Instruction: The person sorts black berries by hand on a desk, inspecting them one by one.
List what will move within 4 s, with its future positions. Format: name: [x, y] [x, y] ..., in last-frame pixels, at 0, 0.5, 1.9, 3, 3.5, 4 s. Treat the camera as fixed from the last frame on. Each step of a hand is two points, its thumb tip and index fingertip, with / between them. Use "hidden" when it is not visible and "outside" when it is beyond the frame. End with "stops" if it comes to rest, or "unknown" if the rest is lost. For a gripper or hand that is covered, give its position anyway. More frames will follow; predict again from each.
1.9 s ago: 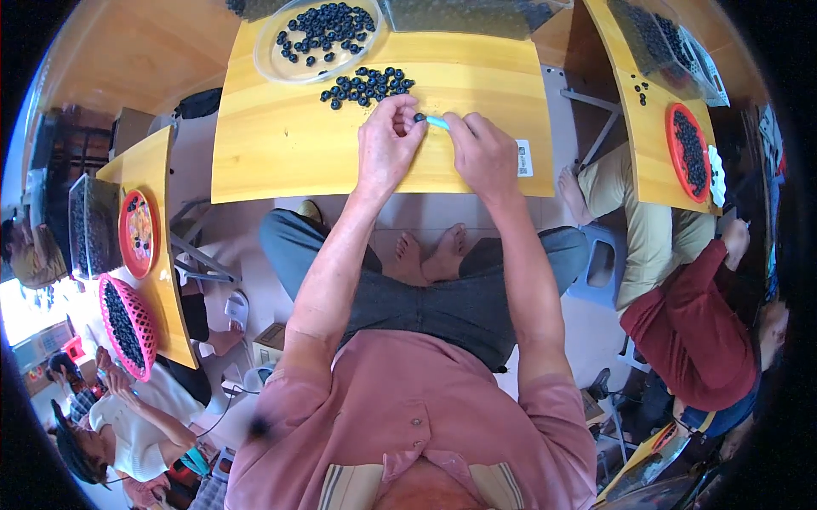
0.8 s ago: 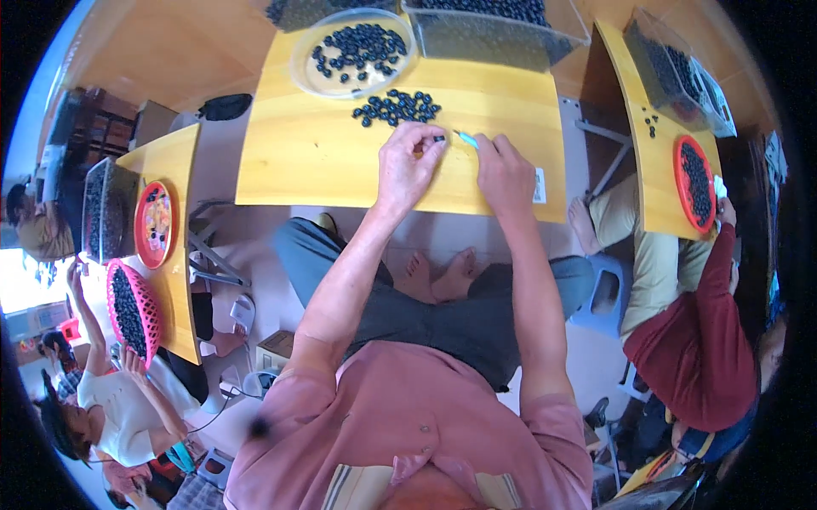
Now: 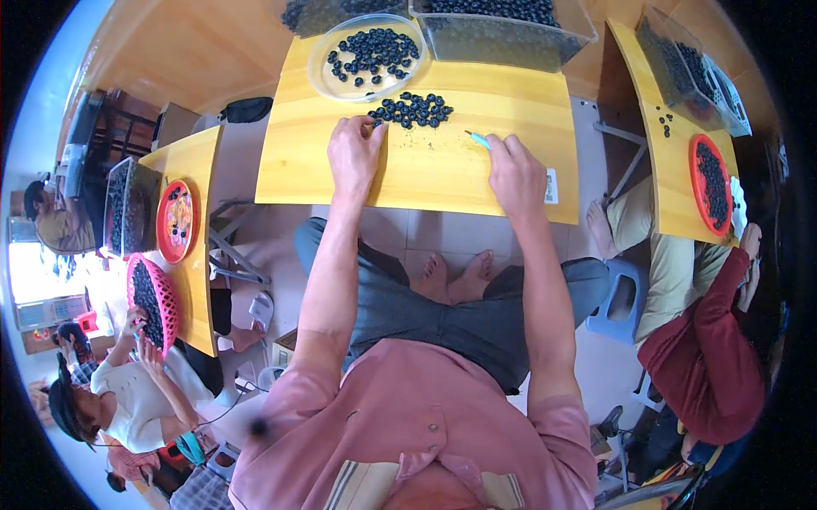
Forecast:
black berry: [378, 122] [447, 133] [454, 139] hidden hidden hidden
black berry: hidden hidden hidden [371, 115] [374, 124] [454, 135]
left hand: [381, 126]/[367, 122] [450, 138]/[450, 127] [459, 143]/[445, 127] [370, 121]/[362, 111] [378, 132]/[370, 124] [458, 139]/[452, 129]

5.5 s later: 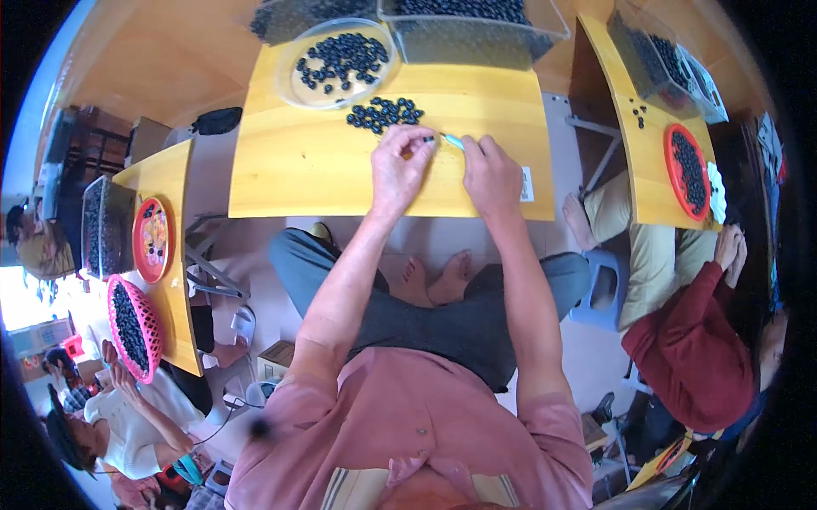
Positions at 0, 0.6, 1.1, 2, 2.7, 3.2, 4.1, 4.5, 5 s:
black berry: hidden hidden hidden hidden hidden hidden [355, 124] [412, 130] [428, 140]
left hand: [431, 144]/[429, 133] [344, 117]/[340, 105] [352, 130]/[345, 123] [435, 142]/[428, 122] [438, 146]/[429, 126] [422, 136]/[419, 125] [359, 128]/[351, 119] [413, 135]/[415, 122] [432, 145]/[427, 125]

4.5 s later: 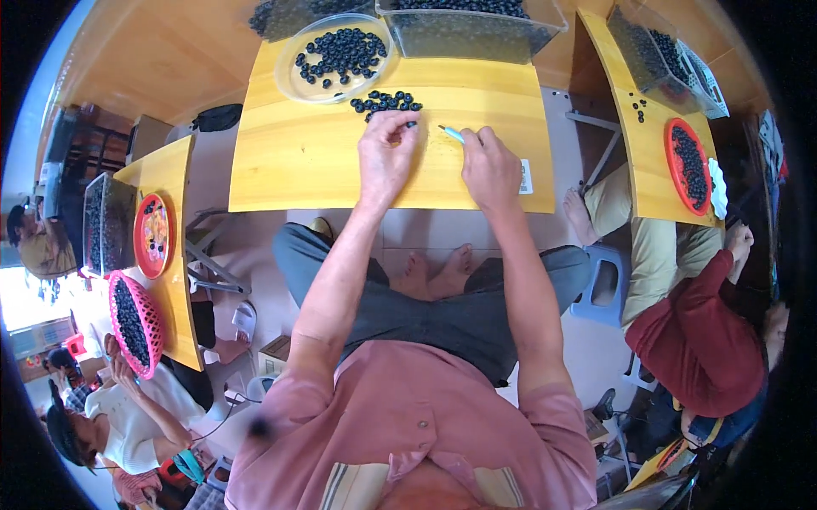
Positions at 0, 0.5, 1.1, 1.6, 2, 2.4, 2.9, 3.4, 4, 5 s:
black berry: [411, 124] [427, 134] [430, 135] [428, 133] [426, 133] [424, 133] [420, 131] [427, 134] [428, 133] hidden
left hand: [411, 128]/[414, 116] [431, 139]/[426, 118] [432, 142]/[428, 120] [433, 139]/[425, 120] [430, 137]/[425, 131] [432, 140]/[423, 131] [428, 136]/[422, 124] [431, 139]/[426, 122] [431, 140]/[425, 121] [346, 69]/[337, 51]

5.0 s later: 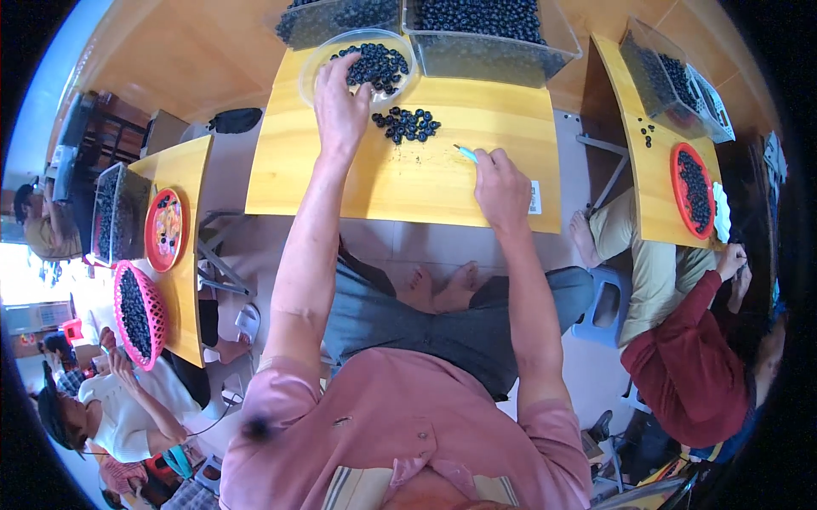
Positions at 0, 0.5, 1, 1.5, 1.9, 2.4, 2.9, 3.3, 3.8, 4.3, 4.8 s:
black berry: hidden hidden [394, 139] [448, 156] [444, 154] [446, 155] [445, 154] hidden hidden hidden hidden
black berry: hidden hidden hidden hidden hidden hidden hidden hidden hidden [381, 140] [439, 150]
left hand: [370, 85]/[363, 66] [400, 144]/[383, 139] [399, 145]/[394, 136] [452, 161]/[448, 153] [448, 161]/[442, 144] [448, 162]/[443, 143] [449, 159]/[439, 140] [417, 127]/[414, 115] [389, 136]/[387, 128] [392, 145]/[382, 137] [444, 155]/[438, 143]

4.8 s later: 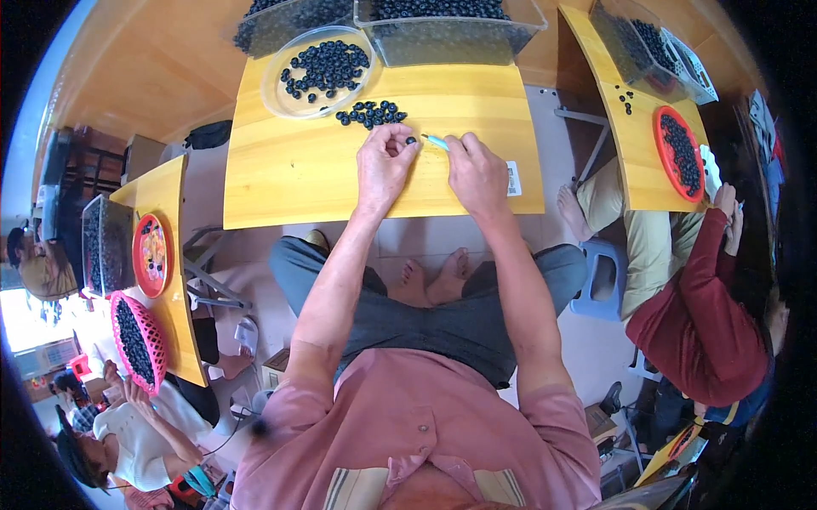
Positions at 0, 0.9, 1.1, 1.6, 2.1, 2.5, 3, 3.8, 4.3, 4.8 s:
left hand: [415, 145]/[409, 134] [421, 150]/[413, 129] [421, 150]/[411, 129] [416, 144]/[408, 131] [324, 81]/[321, 68] [353, 130]/[343, 122] [360, 127]/[342, 126] [414, 145]/[413, 134] [418, 149]/[410, 130] [419, 152]/[411, 128]

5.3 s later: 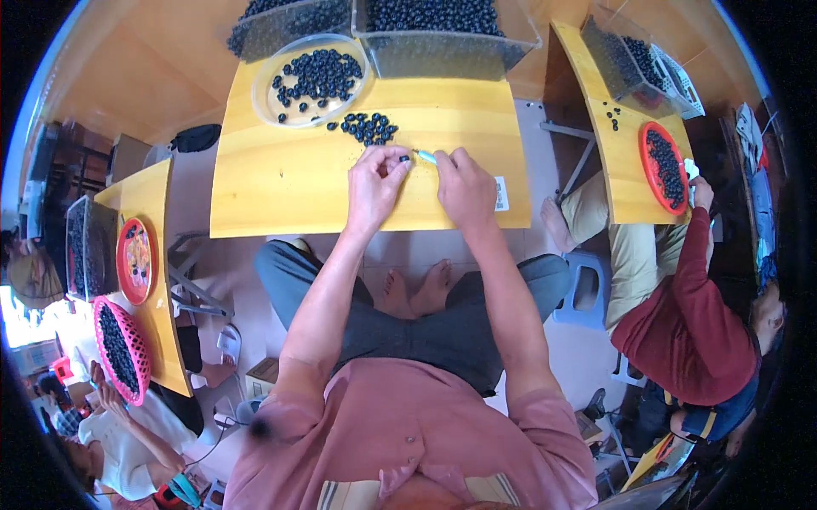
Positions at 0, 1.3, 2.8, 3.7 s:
small teal knife: [426, 157] [433, 152] [445, 151] [425, 148]
left hand: [408, 163]/[404, 154] [316, 122]/[309, 104] [262, 217]/[255, 207] [335, 138]/[323, 125]

